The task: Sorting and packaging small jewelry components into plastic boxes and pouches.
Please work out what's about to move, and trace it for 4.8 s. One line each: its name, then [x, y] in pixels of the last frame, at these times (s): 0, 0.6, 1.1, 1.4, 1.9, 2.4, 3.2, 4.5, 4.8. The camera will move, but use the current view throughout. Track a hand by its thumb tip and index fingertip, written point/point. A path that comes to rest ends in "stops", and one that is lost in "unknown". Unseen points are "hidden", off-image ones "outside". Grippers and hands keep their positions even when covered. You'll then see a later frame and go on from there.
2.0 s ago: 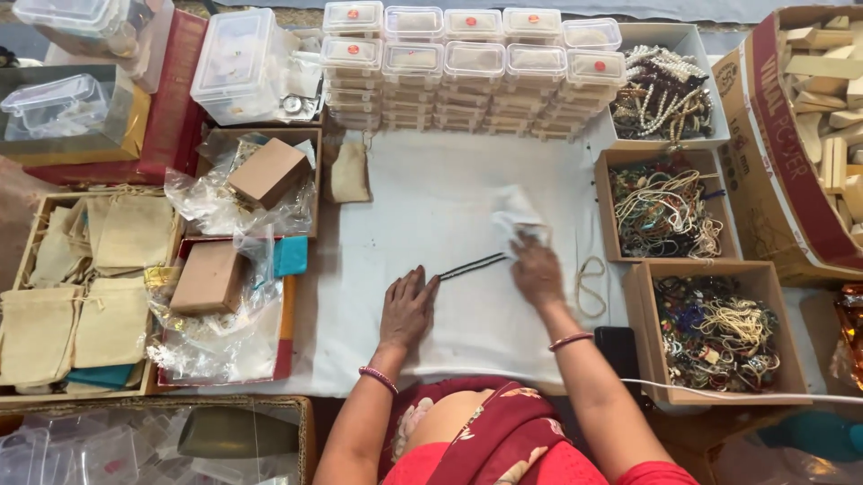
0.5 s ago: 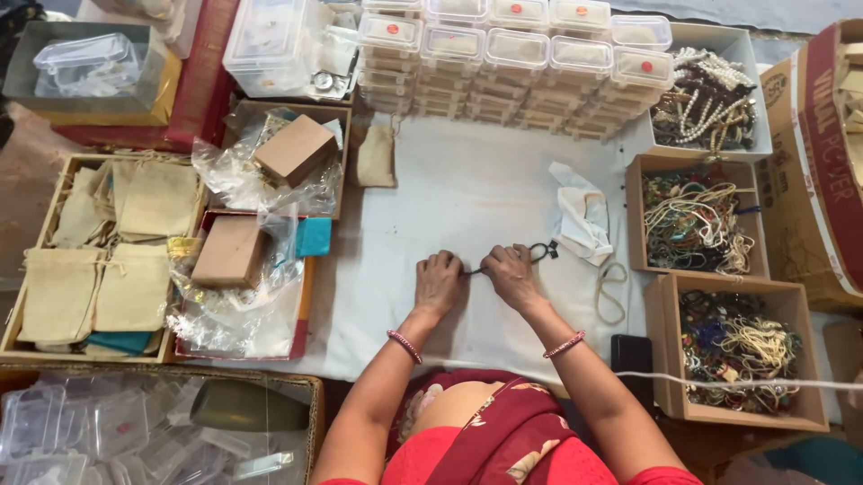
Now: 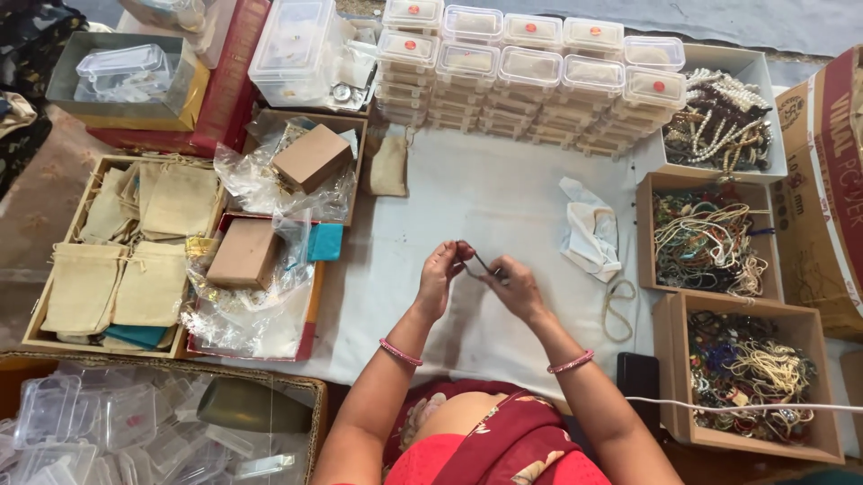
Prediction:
black bead necklace: [477, 267] [476, 265] [479, 273] [479, 263] [476, 272] [484, 270] [493, 269] [493, 256] [487, 269]
left hand: [455, 245]/[469, 249] [464, 244]/[483, 246] [472, 279]/[468, 280] [475, 255]/[483, 253] [482, 279]/[476, 278] [484, 271]/[488, 273] [488, 262]/[495, 271] [493, 280]/[489, 259] [481, 261]/[476, 247]
right hand: [483, 277]/[492, 271] [488, 264]/[486, 265] [486, 273]/[487, 261] [487, 270]/[493, 257] [490, 272]/[490, 262] [493, 267]/[495, 259] [502, 263]/[500, 253] [503, 262]/[502, 252] [502, 264]/[495, 256]

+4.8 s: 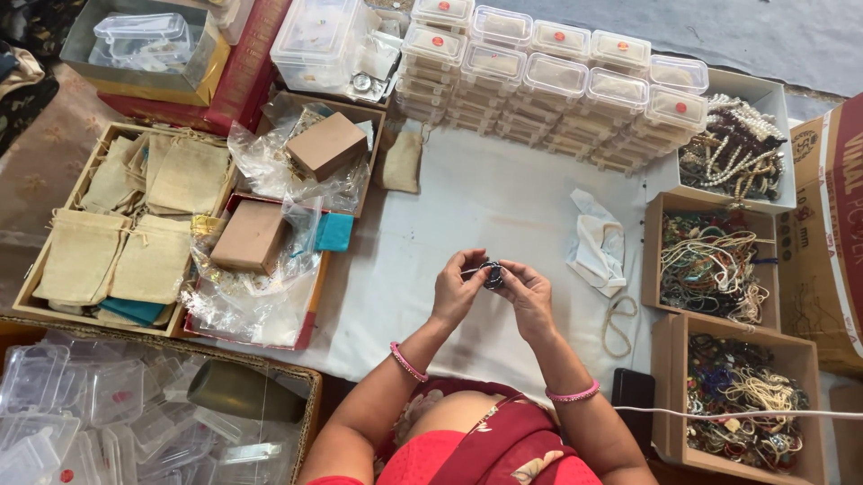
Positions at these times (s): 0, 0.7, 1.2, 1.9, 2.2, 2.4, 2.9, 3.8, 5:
black bead necklace: [492, 275] [483, 276] [493, 266] [508, 269] stops
left hand: [487, 267]/[483, 253] [481, 271]/[478, 248] [471, 268]/[461, 254] [285, 232]/[270, 224] [270, 276]/[255, 272] [301, 318]/[279, 317] [282, 298]/[264, 297] [251, 307]/[238, 295] [304, 295]/[305, 280]

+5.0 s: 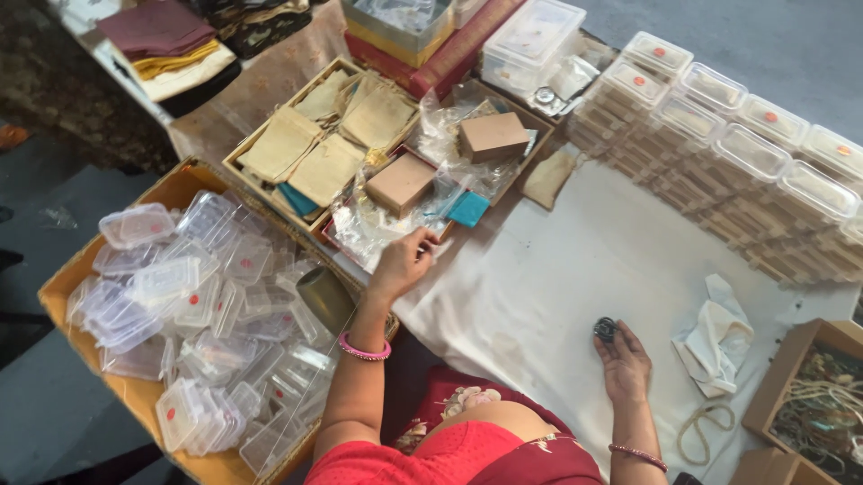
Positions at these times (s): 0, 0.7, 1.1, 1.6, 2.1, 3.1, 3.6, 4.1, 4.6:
black bead necklace: [605, 329] [574, 322] [582, 328] [597, 327] [596, 329] [608, 323] [596, 324] [595, 329] [595, 319]
small clear plastic bag: [422, 251] [573, 291] [581, 311] [594, 318] [596, 322] [579, 307] [591, 317] [591, 329] [593, 320]
left hand: [428, 251]/[435, 239] [593, 300]/[581, 295] [602, 317]/[600, 302] [587, 330]/[621, 292] [579, 326]/[625, 301] [577, 319]/[590, 292] [592, 319]/[601, 300] [601, 339]/[599, 310] [596, 331]/[590, 310]
right hand: [616, 331]/[615, 319] [597, 322]/[583, 310] [605, 321]/[589, 315] [610, 324]/[600, 314] [607, 318]/[596, 314] [616, 319]/[613, 310] [605, 318]/[609, 313] [599, 325]/[605, 320] [610, 320]/[609, 306]

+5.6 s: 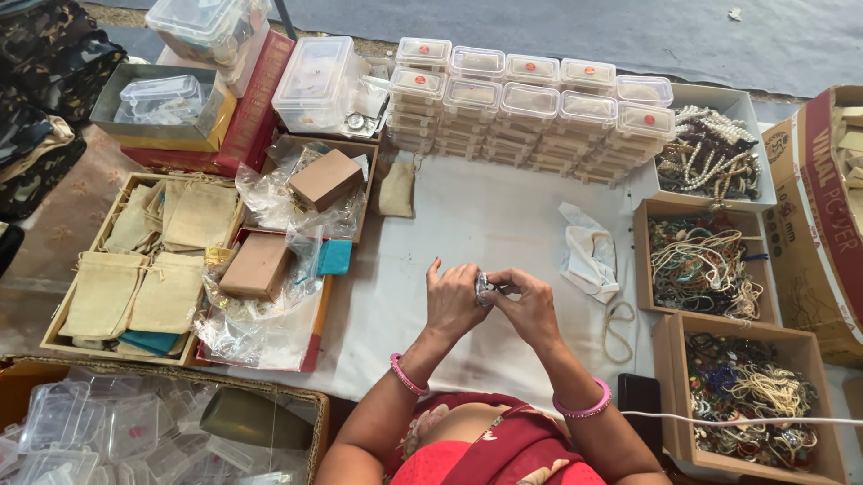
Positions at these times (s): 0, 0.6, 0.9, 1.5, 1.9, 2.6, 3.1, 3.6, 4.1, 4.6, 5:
black bead necklace: [484, 290] [482, 295] [481, 288] [484, 299] [503, 291] [536, 274] [536, 278] [525, 276] [532, 272] [505, 287] [500, 291]
small clear plastic bag: [483, 288] [480, 295] [481, 287] [482, 292] [503, 286] [534, 273] [534, 277] [524, 274] [532, 271] [508, 287] [502, 292]
beige drawstring pouch: [167, 294] [167, 294] [167, 294] [167, 294] [167, 294] [180, 273] [188, 272] [318, 210] [469, 272] stops
left hand: [490, 292]/[478, 279] [490, 295]/[482, 279] [490, 292]/[482, 271] [484, 296]/[484, 285] [465, 283]/[453, 260] [190, 265]/[154, 261] [191, 266]/[151, 261] [345, 230]/[346, 220] [484, 313]/[476, 296] [478, 310]/[474, 302] [478, 305]/[473, 299]
right hand: [486, 293]/[491, 278] [485, 296]/[483, 285] [497, 282]/[498, 268] [498, 286]/[496, 281] [511, 273]/[513, 264] [543, 286]/[530, 274] [544, 287]/[531, 278] [531, 294]/[520, 280] [534, 284]/[531, 275] [526, 285]/[526, 283] [521, 288]/[519, 286]

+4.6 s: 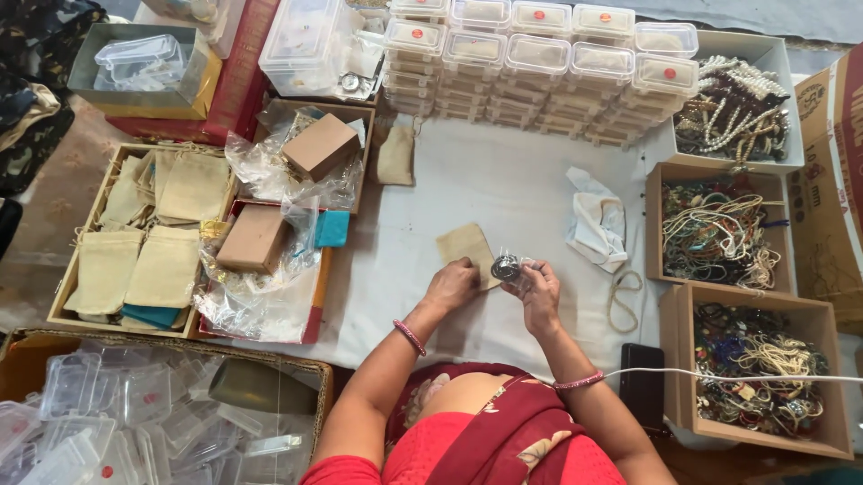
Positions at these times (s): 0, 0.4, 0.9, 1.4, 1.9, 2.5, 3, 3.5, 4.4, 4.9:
white wiping cloth: [595, 222] [595, 222] [595, 222] [595, 222] [595, 222] [595, 222] [506, 217] [512, 256] [553, 254] [480, 237]
beige drawstring pouch: [467, 252] [463, 255] [465, 252] [470, 258] [492, 262] [505, 261] [503, 264] [496, 247] [513, 264] [524, 265]
left hand: [478, 291]/[474, 283] [479, 286]/[474, 279] [482, 275]/[475, 273] [502, 273]/[494, 266] [483, 255]/[478, 255] [513, 269]/[510, 261] [477, 253]/[465, 247] [479, 259]/[470, 255] [489, 245]/[473, 238] [491, 274]/[487, 265]
right hand: [527, 267]/[528, 264] [522, 269]/[520, 267] [520, 272]/[520, 272] [507, 271]/[506, 269] [502, 276]/[500, 259] [553, 232]/[569, 212] [524, 250]/[511, 238] [548, 284]/[539, 278] [576, 290]/[570, 278] [504, 278]/[500, 268]

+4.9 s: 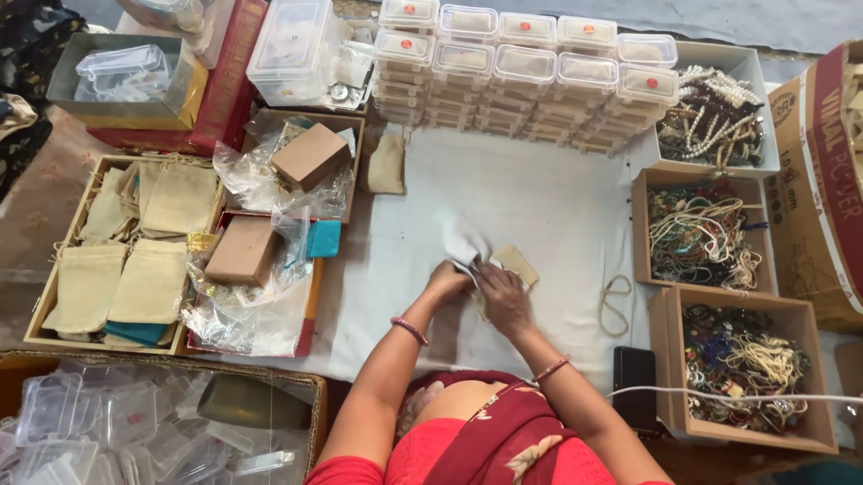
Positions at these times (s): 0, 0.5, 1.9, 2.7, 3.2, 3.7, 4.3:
white wiping cloth: [465, 244] [555, 224] [548, 241] stops
beige drawstring pouch: [510, 271] [513, 274] [491, 252] [484, 272] [486, 278] stops
left hand: [476, 280]/[473, 272] [494, 272]/[512, 254] [478, 276]/[475, 270] [476, 286]/[471, 282] [469, 266]/[475, 258] [476, 270]/[473, 263] [472, 273]/[477, 256]
right hand: [490, 284]/[486, 274] [563, 254]/[569, 229] [503, 287]/[497, 265] [500, 286]/[493, 281] [496, 269]/[490, 259] [498, 269]/[497, 265] [496, 271]/[495, 265]

